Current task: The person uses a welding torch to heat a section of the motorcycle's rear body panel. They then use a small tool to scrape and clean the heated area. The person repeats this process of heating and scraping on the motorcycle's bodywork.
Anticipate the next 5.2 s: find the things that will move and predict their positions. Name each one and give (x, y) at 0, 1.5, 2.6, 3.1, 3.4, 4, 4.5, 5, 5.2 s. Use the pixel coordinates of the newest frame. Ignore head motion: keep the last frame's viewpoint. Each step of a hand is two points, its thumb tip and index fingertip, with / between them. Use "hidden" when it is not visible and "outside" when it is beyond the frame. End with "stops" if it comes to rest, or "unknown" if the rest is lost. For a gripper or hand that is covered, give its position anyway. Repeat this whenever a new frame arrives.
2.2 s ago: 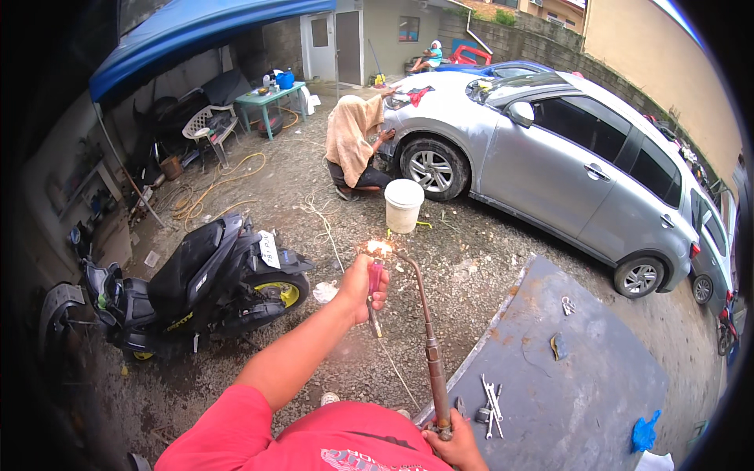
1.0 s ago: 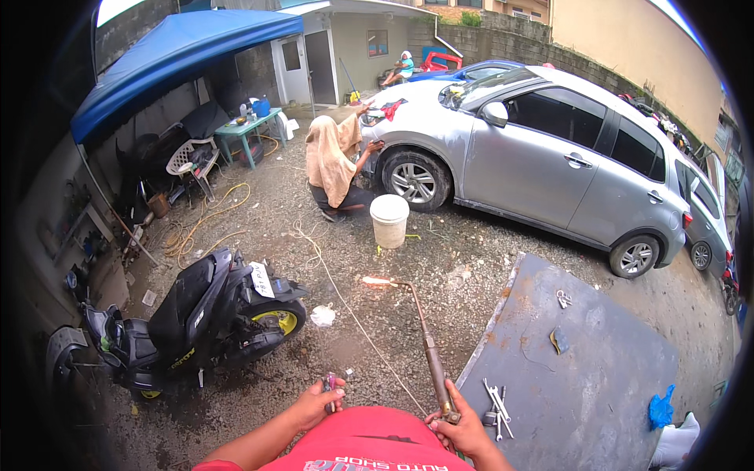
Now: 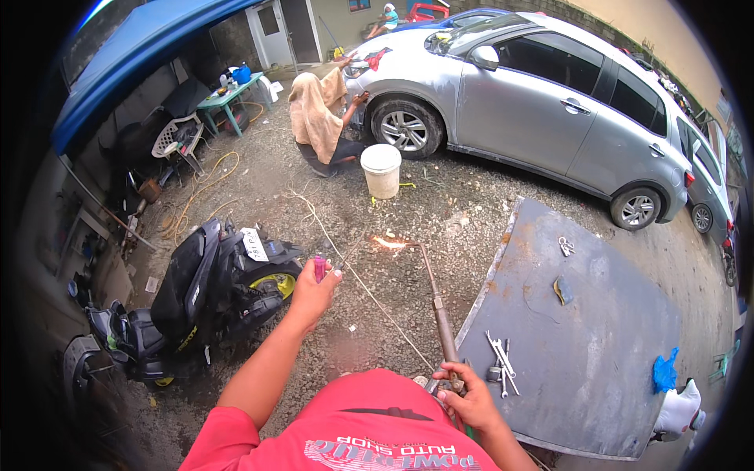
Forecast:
pink lighter: (319, 268) (338, 272) (333, 268) stops
thin screwdriver-like scraping tool: (337, 270) (356, 269) (352, 265) stops
left hand: (339, 273)/(331, 270) (354, 276)/(348, 274) (349, 271)/(343, 269) stops
right hand: (440, 394)/(444, 363) (436, 407)/(447, 405) (437, 403)/(449, 403) stops

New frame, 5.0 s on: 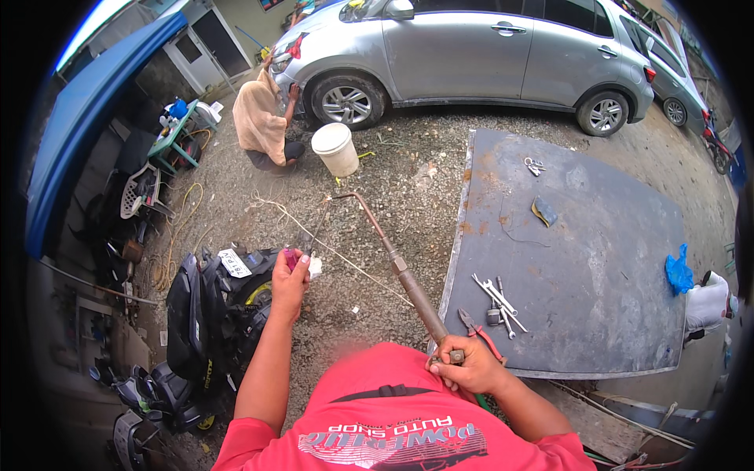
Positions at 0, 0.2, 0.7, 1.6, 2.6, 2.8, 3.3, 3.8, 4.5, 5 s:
metal gas welding torch: (401, 265) (401, 264) (403, 265) (402, 263) (471, 283) (466, 277) (466, 306) stops
pink lighter: (291, 258) (290, 258) (291, 258) (291, 256) (278, 310) (280, 339) (257, 376) (226, 373) (184, 296) (184, 296)
thin screwdriver-like scraping tool: (309, 251) (309, 251) (310, 250) (310, 248) hidden hidden (263, 379) (247, 351) (219, 346) (216, 340)
left hand: (307, 257)/(301, 256) (306, 256)/(300, 255) (307, 255)/(301, 255) (307, 254)/(301, 253) (292, 306)/(287, 307) (292, 336)/(287, 336) (266, 374)/(259, 372) (227, 376)/(227, 370) (188, 295)/(182, 288) (187, 295)/(183, 289)
right hand: (432, 368)/(448, 366) (432, 368)/(449, 366) (432, 372)/(450, 365) (438, 373)/(454, 366) (492, 313)/(487, 293) (495, 309)/(492, 284) (332, 340)/(334, 333) (248, 359)/(247, 360) (214, 355)/(222, 354) (211, 349)/(218, 347)

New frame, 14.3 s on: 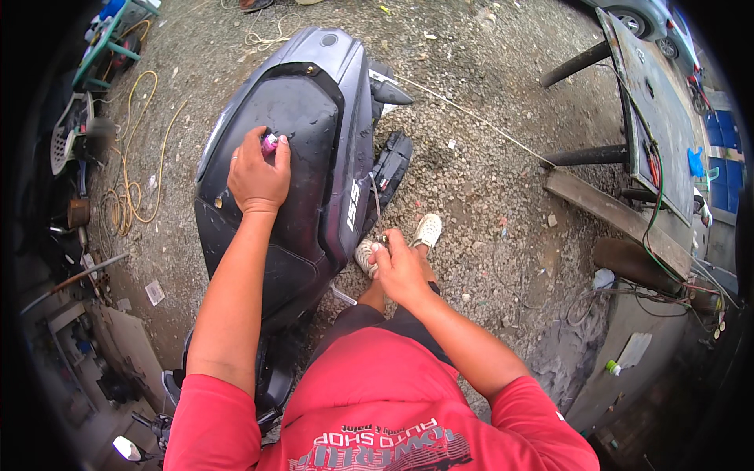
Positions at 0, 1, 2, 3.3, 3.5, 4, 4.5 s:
pink lighter: (270, 144) (266, 146) (266, 144) (266, 145) (267, 143) (358, 221) (365, 268)
thin screwdriver-like scraping tool: (381, 224) (372, 225) (373, 227) (380, 225) (382, 224) (462, 250) (452, 252)
left hand: (282, 139)/(263, 130) (280, 137)/(261, 128) (280, 137)/(261, 128) (280, 137)/(261, 128) (281, 136)/(262, 128) (356, 219)/(360, 170) (360, 267)/(352, 259)
right hand: (375, 245)/(380, 241) (370, 243)/(380, 235) (371, 244)/(378, 235) (380, 243)/(388, 234) (384, 240)/(392, 232) (453, 257)/(451, 253) (446, 266)/(444, 261)

